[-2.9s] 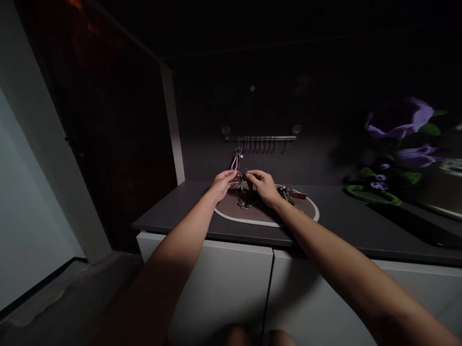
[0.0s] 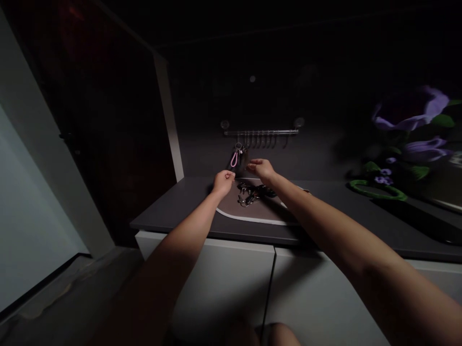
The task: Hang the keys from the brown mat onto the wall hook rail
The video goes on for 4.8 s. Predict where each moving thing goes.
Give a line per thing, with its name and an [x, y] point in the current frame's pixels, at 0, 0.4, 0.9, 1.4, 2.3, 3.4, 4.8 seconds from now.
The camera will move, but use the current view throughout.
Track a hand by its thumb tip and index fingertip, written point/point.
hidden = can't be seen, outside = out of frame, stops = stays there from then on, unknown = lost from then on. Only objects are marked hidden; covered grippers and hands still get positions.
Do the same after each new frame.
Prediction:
small dark key bunch: hidden hidden [241, 186] [241, 188] [244, 181] [251, 177] [250, 151]
left hand: [235, 174]/[235, 176] [236, 181]/[238, 180] [240, 182]/[240, 182] [238, 183]/[239, 184] [242, 174]/[243, 175] [248, 174]/[248, 174] [240, 172]/[241, 177]
right hand: [247, 165]/[249, 161] [251, 172]/[249, 170] [251, 177]/[247, 174] [253, 180]/[248, 177] [250, 179]/[247, 175] [254, 173]/[253, 173] [250, 144]/[249, 143]

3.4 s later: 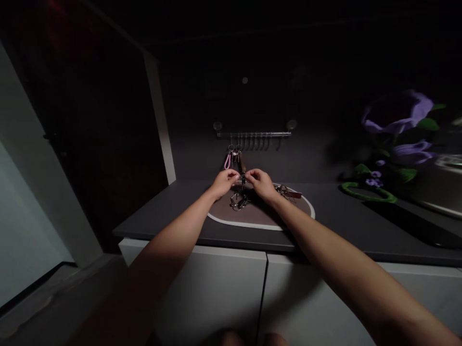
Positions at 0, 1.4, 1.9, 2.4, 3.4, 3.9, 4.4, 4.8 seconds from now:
small dark key bunch: [243, 180] [243, 154] stops
silver key bunch: [236, 199] [236, 199] [236, 199] [236, 199] [236, 199] [236, 192] [238, 186] [239, 185]
left hand: [240, 176]/[240, 177] [233, 174]/[234, 179] [233, 175]/[234, 180] [234, 176]/[235, 180] [235, 188]/[238, 188] [235, 183]/[236, 186] [236, 176]/[236, 178] [238, 175]/[237, 177]
right hand: [246, 175]/[246, 176] [243, 145]/[242, 145] [245, 150]/[244, 149] [247, 153]/[247, 153] [245, 184]/[241, 183] [244, 185]/[240, 183] [241, 184]/[238, 181] [241, 180]/[239, 180]

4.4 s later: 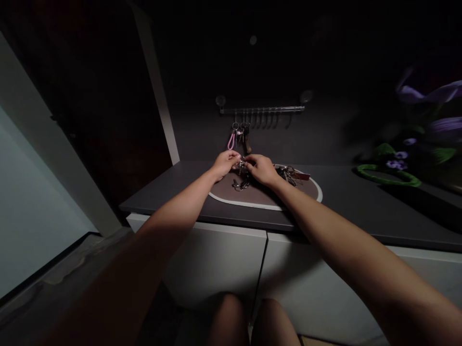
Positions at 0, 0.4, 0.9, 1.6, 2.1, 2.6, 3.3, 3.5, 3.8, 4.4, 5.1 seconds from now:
silver key bunch: [242, 165] [242, 164] [244, 163] [255, 145] [251, 128] [249, 128] [251, 132] stops
left hand: [241, 156]/[240, 158] [243, 155]/[241, 157] [245, 155]/[243, 156] [245, 158]/[244, 160] [241, 159]/[242, 162] [240, 159]/[243, 162] [240, 159]/[242, 161] [239, 159]/[241, 161] [240, 161]/[243, 162] [242, 167]/[245, 163] [242, 167]/[243, 168]
right hand: [246, 164]/[242, 161] [245, 160]/[243, 160] [248, 157]/[247, 159] [258, 139]/[258, 142] [257, 121]/[256, 123] [255, 119]/[251, 122] [255, 126]/[253, 127] [256, 130]/[255, 128] [256, 137]/[255, 134] [255, 165]/[250, 163] [254, 166]/[250, 163]

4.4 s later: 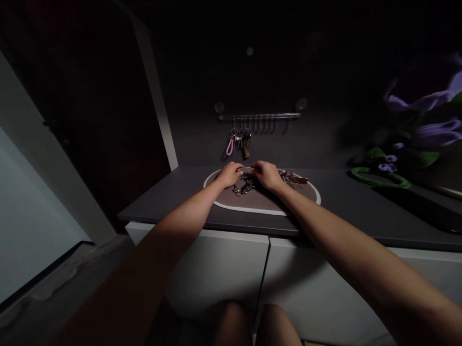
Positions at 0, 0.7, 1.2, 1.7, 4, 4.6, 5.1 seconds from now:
metal key bunch: [244, 179] [244, 179] [246, 170] [247, 171] hidden [256, 136] [255, 138]
left hand: [242, 172]/[244, 168] [241, 172]/[242, 172] [242, 162]/[242, 162] stops

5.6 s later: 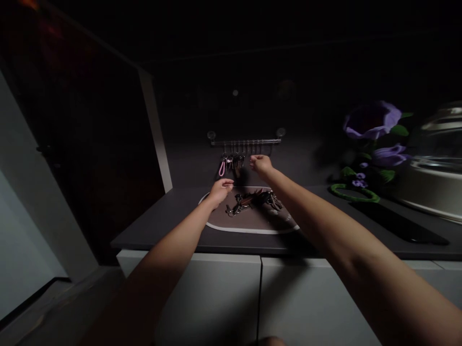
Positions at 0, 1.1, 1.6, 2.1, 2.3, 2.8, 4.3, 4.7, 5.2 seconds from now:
black-headed key bunch: hidden [237, 199] [238, 195] [241, 187] [241, 188] [243, 188] [251, 159] stops
left hand: [233, 186]/[234, 182] [238, 194]/[240, 195] [238, 186]/[240, 188] [241, 180]/[241, 179] [243, 180]/[242, 179] [245, 181]/[244, 180] [239, 179]/[239, 181] stops
right hand: [250, 156]/[249, 158] [250, 185]/[247, 185] [248, 188]/[245, 188] [247, 185]/[244, 183] [246, 185]/[245, 183] [245, 184]/[246, 184] [252, 149]/[251, 150] stops

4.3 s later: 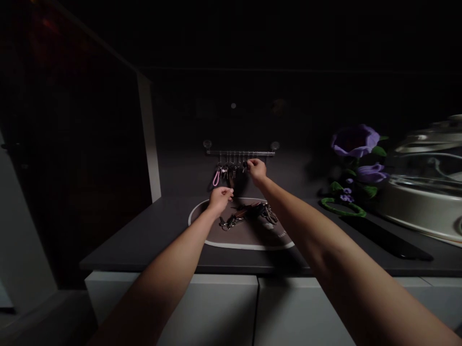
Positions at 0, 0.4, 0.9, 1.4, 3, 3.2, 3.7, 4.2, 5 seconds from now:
keys with metal clasp: [227, 224] [227, 224] [227, 224] [227, 224] [227, 224] [227, 224] [227, 224] [229, 214] [234, 207]
left hand: [234, 189]/[234, 192] [232, 189]/[233, 192] [231, 189]/[232, 192] [233, 190]/[233, 192] [238, 202]/[236, 200] [239, 209]/[235, 208] [236, 219]/[231, 219] [232, 202]/[230, 202] [225, 184]/[222, 186]
right hand: [247, 160]/[245, 161] [246, 160]/[245, 161] [245, 161]/[243, 163] [246, 164]/[245, 166] [249, 177]/[247, 174] [249, 191]/[246, 188] [248, 201]/[244, 199] [247, 203]/[242, 201] [239, 201]/[240, 203]

